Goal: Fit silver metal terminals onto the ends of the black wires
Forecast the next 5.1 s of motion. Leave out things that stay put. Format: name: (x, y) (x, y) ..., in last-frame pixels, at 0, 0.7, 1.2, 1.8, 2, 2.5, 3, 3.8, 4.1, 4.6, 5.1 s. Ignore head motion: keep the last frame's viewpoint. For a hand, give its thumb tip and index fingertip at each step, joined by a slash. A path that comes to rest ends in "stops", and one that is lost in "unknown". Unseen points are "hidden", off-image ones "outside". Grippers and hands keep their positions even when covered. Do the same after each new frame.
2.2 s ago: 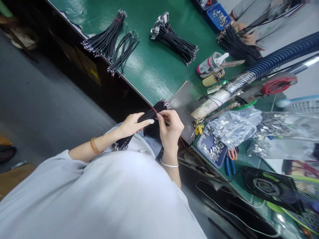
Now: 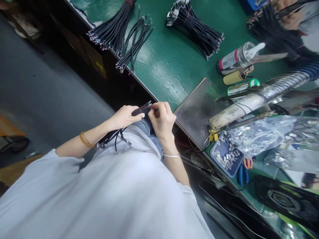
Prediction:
black wire bundle with silver terminals: (124, 123) (113, 126) (126, 126) (152, 118) (150, 120) (168, 133) (164, 122) (166, 114) (173, 106) (208, 73) (159, 78)
left hand: (143, 115)/(136, 118) (134, 122)/(123, 125) (143, 106)/(135, 125) (151, 127)/(149, 125) (153, 127)/(158, 121) (186, 157)/(187, 152) (180, 147)/(181, 123) (157, 124)/(155, 119) (169, 123)/(175, 107) (176, 88)/(178, 85) (158, 76)/(162, 88)
right hand: (154, 108)/(149, 109) (143, 115)/(140, 116) (141, 105)/(134, 105) (162, 107)/(155, 107) (142, 115)/(142, 114) (164, 139)/(156, 123) (179, 114)/(165, 118) (198, 96)/(175, 104) (202, 96)/(177, 103) (274, 9)/(245, 38) unknown

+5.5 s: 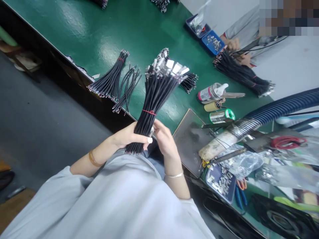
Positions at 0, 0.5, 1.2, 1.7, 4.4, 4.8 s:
black wire bundle with silver terminals: (150, 110) (167, 124) (168, 129) (158, 127) (178, 89) (178, 89)
left hand: (153, 143)/(148, 138) (154, 151)/(147, 147) (155, 149)/(150, 147) (156, 149)/(148, 146) (123, 70)/(122, 63) (123, 73)/(123, 67)
right hand: (154, 133)/(146, 119) (180, 122)/(160, 109) (186, 109)/(174, 117) (160, 118)/(158, 106) (118, 55)/(116, 52) (120, 62)/(120, 59)

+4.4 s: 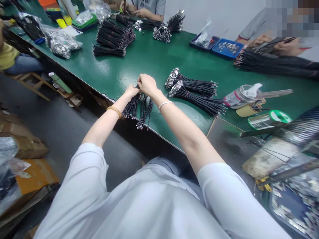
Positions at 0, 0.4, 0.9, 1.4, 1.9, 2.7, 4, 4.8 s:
thick bundle of black wires: (132, 101) (133, 103) (133, 100) (130, 91) (133, 93) (112, 92) (134, 106) (130, 110)
red rubber band: hidden hidden (140, 87) (138, 82) (153, 78) (190, 56) hidden hidden
left hand: (142, 93)/(141, 88) (142, 96)/(142, 92) (141, 96)/(141, 94) (139, 90)/(135, 87) (142, 97)/(137, 94) (123, 91)/(119, 89) (142, 101)/(141, 98) (139, 105)/(139, 103)
right hand: (137, 83)/(135, 82) (138, 88)/(139, 86) (141, 86)/(138, 87) (141, 77)/(145, 80) (163, 59)/(164, 70) (182, 54)/(173, 46) (146, 106)/(150, 107) (147, 106)/(151, 106)

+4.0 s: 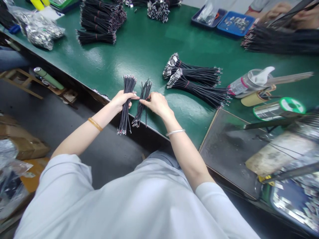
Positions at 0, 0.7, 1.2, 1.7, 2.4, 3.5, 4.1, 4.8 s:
thick bundle of black wires: (126, 104) (122, 109) (119, 114) (119, 116) (122, 124) (146, 131) (142, 134) (138, 131)
small bunch of loose black wires: (142, 103) (142, 103) (142, 102) (145, 102) (149, 101) (155, 124) (159, 120) (169, 116)
red rubber band: hidden hidden hidden hidden hidden (164, 126) (170, 125) (176, 121)
left hand: (136, 96)/(136, 93) (133, 100)/(133, 98) (130, 105)/(128, 104) (130, 107)/(127, 106) (129, 108)/(126, 111) (156, 113)/(151, 124) (150, 115)/(148, 118) (143, 111)/(145, 117)

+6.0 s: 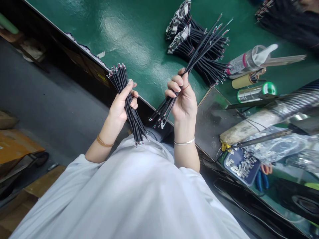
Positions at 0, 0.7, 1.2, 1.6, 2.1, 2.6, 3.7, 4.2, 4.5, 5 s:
thick bundle of black wires: (128, 104) (133, 107) (134, 103) (133, 96) (140, 101) (142, 117) (138, 114) (137, 111) (137, 111) (136, 101)
small bunch of loose black wires: (185, 74) (205, 47) (138, 117) hidden hidden hidden hidden hidden hidden hidden
red rubber band: (185, 86) (186, 68) (147, 109) (171, 112) (175, 101) (181, 84) (196, 66) outside (242, 86) (185, 144)
single black wire with silver terminal: hidden hidden hidden hidden (146, 82) (153, 109) (156, 98) (202, 53) (174, 83) (146, 113)
left hand: (134, 75)/(136, 86) (141, 77)/(142, 91) (142, 78)/(139, 85) (142, 80)/(139, 84) (154, 91)/(151, 98) (161, 123)/(153, 121) (158, 116)/(151, 115) (155, 108)/(149, 107) (150, 92)/(146, 96) (139, 75)/(136, 81)
right hand: (182, 68)/(171, 74) (178, 51)/(160, 55) (136, 113)/(123, 114) (154, 118)/(154, 89) (140, 122)/(141, 109) (154, 86)/(159, 97) (173, 60)/(172, 74) unknown

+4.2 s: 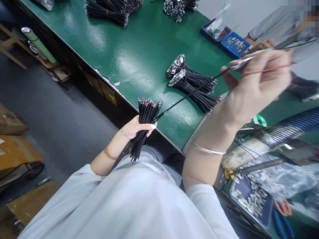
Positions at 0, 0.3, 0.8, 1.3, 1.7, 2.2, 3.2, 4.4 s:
thick bundle of black wires: (144, 128) (143, 128) (142, 120) (156, 131) (144, 139) (139, 124) (147, 136) (189, 121)
red rubber band: (267, 70) (225, 118) (186, 164) (184, 134) (182, 131) (148, 122) (163, 140) (169, 108)
single black wire with silver terminal: (194, 92) (175, 109) (151, 131) hidden hidden hidden hidden hidden
left hand: (159, 127)/(153, 126) (155, 114)/(152, 117) (147, 100)/(144, 105) (175, 138)/(168, 132) (153, 145)/(152, 146) (156, 122)/(148, 122) (156, 151)/(155, 147) (172, 147)/(170, 138)

